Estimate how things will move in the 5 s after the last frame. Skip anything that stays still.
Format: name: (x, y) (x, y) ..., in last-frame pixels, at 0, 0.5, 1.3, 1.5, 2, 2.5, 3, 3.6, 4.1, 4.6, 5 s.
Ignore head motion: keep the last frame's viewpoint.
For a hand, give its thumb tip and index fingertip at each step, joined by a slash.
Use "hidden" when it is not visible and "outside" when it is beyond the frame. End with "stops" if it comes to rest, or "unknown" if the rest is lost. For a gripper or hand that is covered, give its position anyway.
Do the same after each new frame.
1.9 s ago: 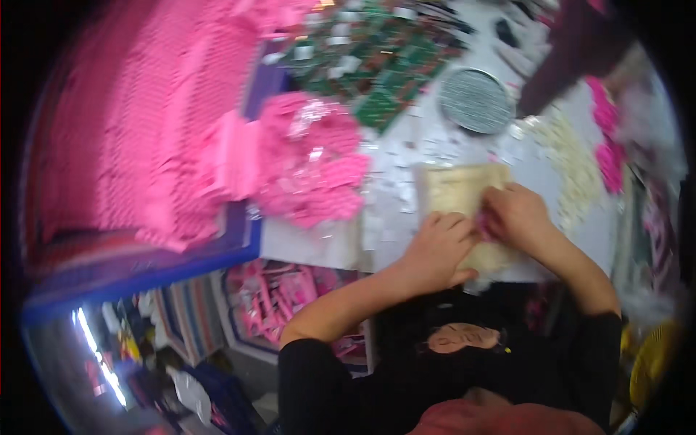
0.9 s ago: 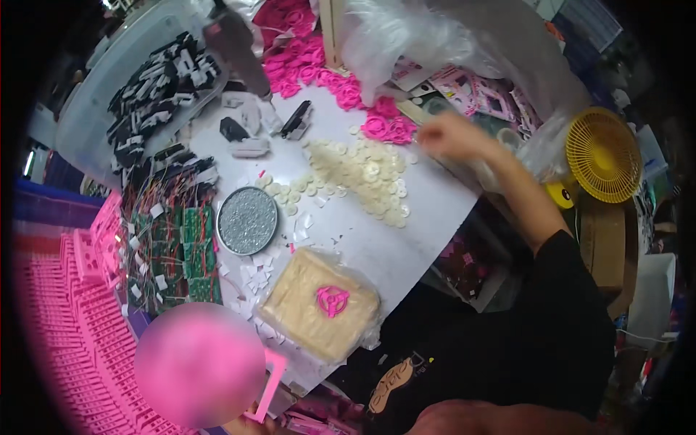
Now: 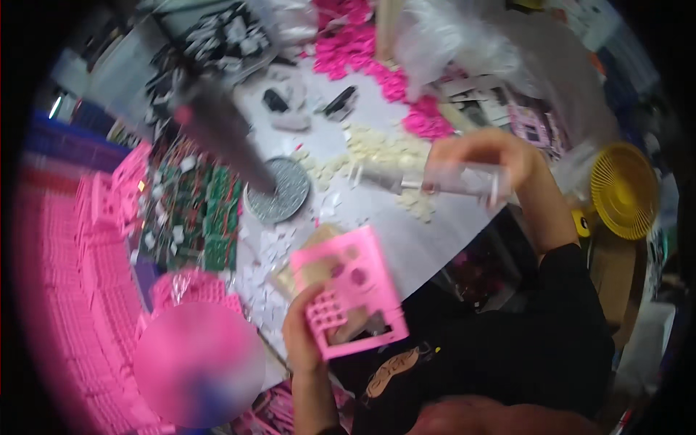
pink plastic toy front panel: (348, 291) (318, 294) (301, 281) (296, 288) (304, 289) (282, 301) (277, 290) (286, 291) (329, 291) (328, 279) (325, 276)
Hello Kitty printed faceplate card: (435, 181) (312, 292) (296, 310) (304, 308) (307, 313) (289, 313) (286, 302) (298, 301) hidden hidden hidden
left hand: (285, 307)/(312, 286) (288, 312)/(294, 299) (303, 325)/(239, 315) (319, 319)/(252, 307) (323, 320)/(259, 316) (254, 325)/(250, 312) (232, 316)/(249, 303) (244, 310)/(252, 292) (321, 336)/(328, 310) (362, 322)/(348, 291) (361, 314)/(347, 288)
right hand: (489, 208)/(442, 174) (355, 263)/(327, 225) (328, 287)/(314, 258) (325, 300)/(309, 266) (334, 320)/(305, 277) (341, 323)/(310, 294) (334, 308)/(314, 285) (354, 304)/(331, 278) (371, 264)/(343, 253) (350, 239)/(329, 225) (331, 186)/(325, 178)

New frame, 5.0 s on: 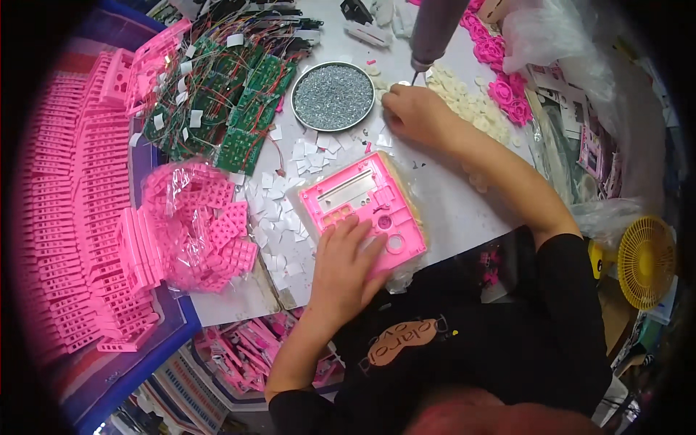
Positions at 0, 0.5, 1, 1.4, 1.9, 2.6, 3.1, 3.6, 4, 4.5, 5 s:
hanging electric screwdriver: (437, 24) (437, 24) (437, 24) (437, 24) (437, 24) (499, 166) (496, 200) (452, 222) (480, 102) (443, 22) (443, 22)
pink button keypad: hidden hidden hidden hidden hidden hidden hidden hidden (234, 217) (298, 248) (356, 257)
left hand: (383, 267)/(380, 234) (385, 233)/(387, 230) (374, 254)/(371, 239) (375, 258)/(370, 239) (339, 108)/(333, 107) (385, 242)/(385, 233) (391, 243)/(383, 230) (384, 240)/(375, 224) (242, 222)/(231, 218) (269, 252)/(285, 239) (328, 268)/(325, 264)
right hand: (389, 117)/(386, 106) (393, 240)/(385, 222) (401, 229)/(401, 220) (388, 216)/(388, 207) (455, 67)/(460, 43) (401, 237)/(388, 157) (407, 259)/(400, 203) (374, 245)/(375, 223) (418, 165)/(399, 106) (357, 223)/(331, 212) (348, 240)/(349, 231)

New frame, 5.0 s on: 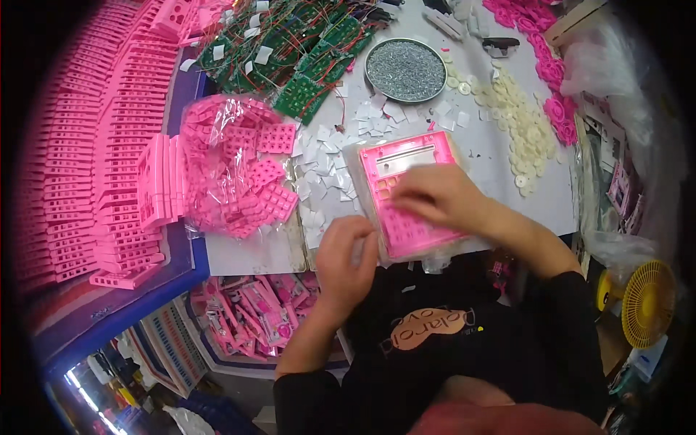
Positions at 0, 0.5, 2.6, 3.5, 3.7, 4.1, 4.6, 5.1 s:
pink button keypad: (406, 225) (394, 196) stops
brown-backed circuit board with wires: hidden hidden (296, 56) (343, 183) (343, 185) (341, 192) (335, 192) (334, 182)
left hand: (370, 233)/(369, 228) (352, 218)/(349, 206) (237, 167)/(237, 154) (340, 194)/(349, 196) (331, 204)/(344, 202) (329, 213)/(342, 190) (314, 210)/(340, 171) (307, 199)/(341, 178)
right hand: (399, 208)/(401, 199) (415, 224)/(397, 178) (317, 84)/(315, 72) (425, 155)/(417, 143) (428, 149)/(422, 149) (412, 145)/(404, 144) (392, 184)/(377, 170) (429, 190)/(409, 170)

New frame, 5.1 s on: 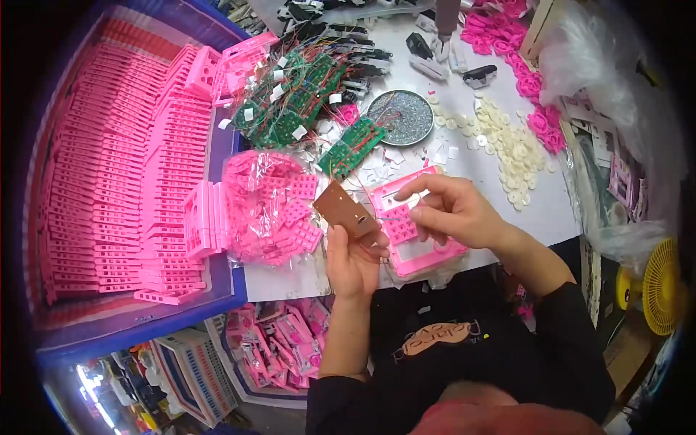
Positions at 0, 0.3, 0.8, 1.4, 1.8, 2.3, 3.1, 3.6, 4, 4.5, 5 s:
brown-backed circuit board with wires: (346, 213) (349, 210) (366, 221) (360, 216) (349, 217) (417, 254) (428, 293) (424, 289) (432, 286) (416, 221) (438, 236)
left hand: (328, 228)/(354, 211) (351, 230)/(349, 207) (361, 239)/(369, 220) (345, 231)/(366, 209) (337, 232)/(350, 212) (408, 263)/(411, 240) (404, 300)/(405, 289) (399, 297)/(400, 285) (414, 296)/(411, 286) (398, 300)/(394, 271) (397, 244)/(400, 232)
right hand: (415, 211)/(400, 198) (430, 223)/(418, 219) (415, 204)/(395, 194) (420, 245)/(401, 244) (458, 251)/(437, 228) (486, 227)/(478, 234) (455, 297)/(450, 291) (446, 293)/(436, 280) (440, 288)/(425, 275) (416, 221)/(399, 206) (440, 238)/(419, 228)

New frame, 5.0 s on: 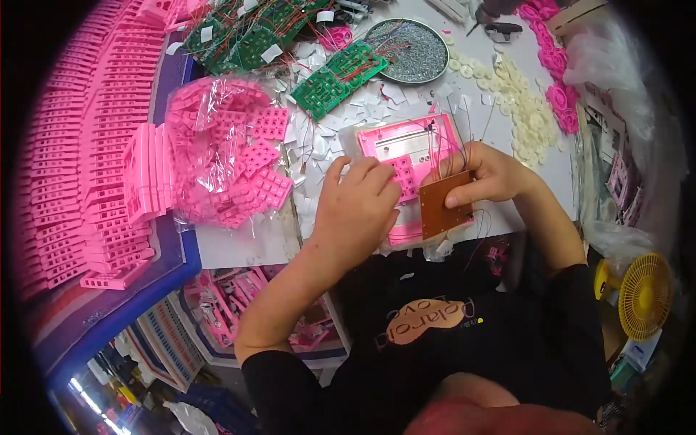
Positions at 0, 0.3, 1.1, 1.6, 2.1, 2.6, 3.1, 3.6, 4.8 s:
hanging electric screwdriver: (495, 9) (495, 9) (495, 9) (495, 9) (495, 9) (495, 9) (495, 9) (495, 9) (523, 148)
brown-backed circuit board with wires: (446, 203) (444, 200) (404, 180) (398, 178) stops
left hand: (389, 205)/(395, 191) (379, 205)/(388, 194) (348, 224)/(366, 207) (390, 224)/(399, 201) (408, 103)/(403, 95) (423, 59)/(422, 54) (405, 107)/(399, 113) (403, 194)/(398, 194) (403, 201)/(395, 202)
right hand: (449, 207)/(421, 190) (445, 204)/(422, 187) (402, 178)/(391, 154) (423, 216)/(403, 183) (425, 227)/(409, 189) (418, 220)/(407, 193) (418, 223)/(411, 197) (528, 38)/(515, 11) (411, 185)/(419, 135)

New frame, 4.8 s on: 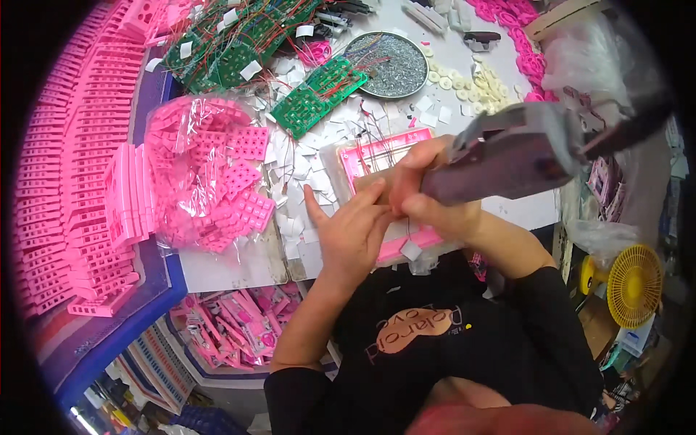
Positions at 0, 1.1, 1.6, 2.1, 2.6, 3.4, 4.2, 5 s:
hanging electric screwdriver: (506, 161) (551, 171) (554, 64) (493, 180) (487, 191) (451, 133) (479, 28) hidden
left hand: (387, 217)/(378, 219) (402, 211)/(403, 203) (397, 76)/(387, 75) (387, 101)/(373, 100) (380, 233)/(377, 229) (366, 234)/(355, 227) (389, 221)/(385, 218) (388, 224)/(387, 219)
right hand: (396, 204)/(403, 153) (426, 216)/(445, 155) (492, 117)/(469, 47) (393, 232)/(393, 192) (389, 243)/(387, 211) (347, 191)/(351, 167) (400, 218)/(380, 201) (403, 220)/(403, 211)

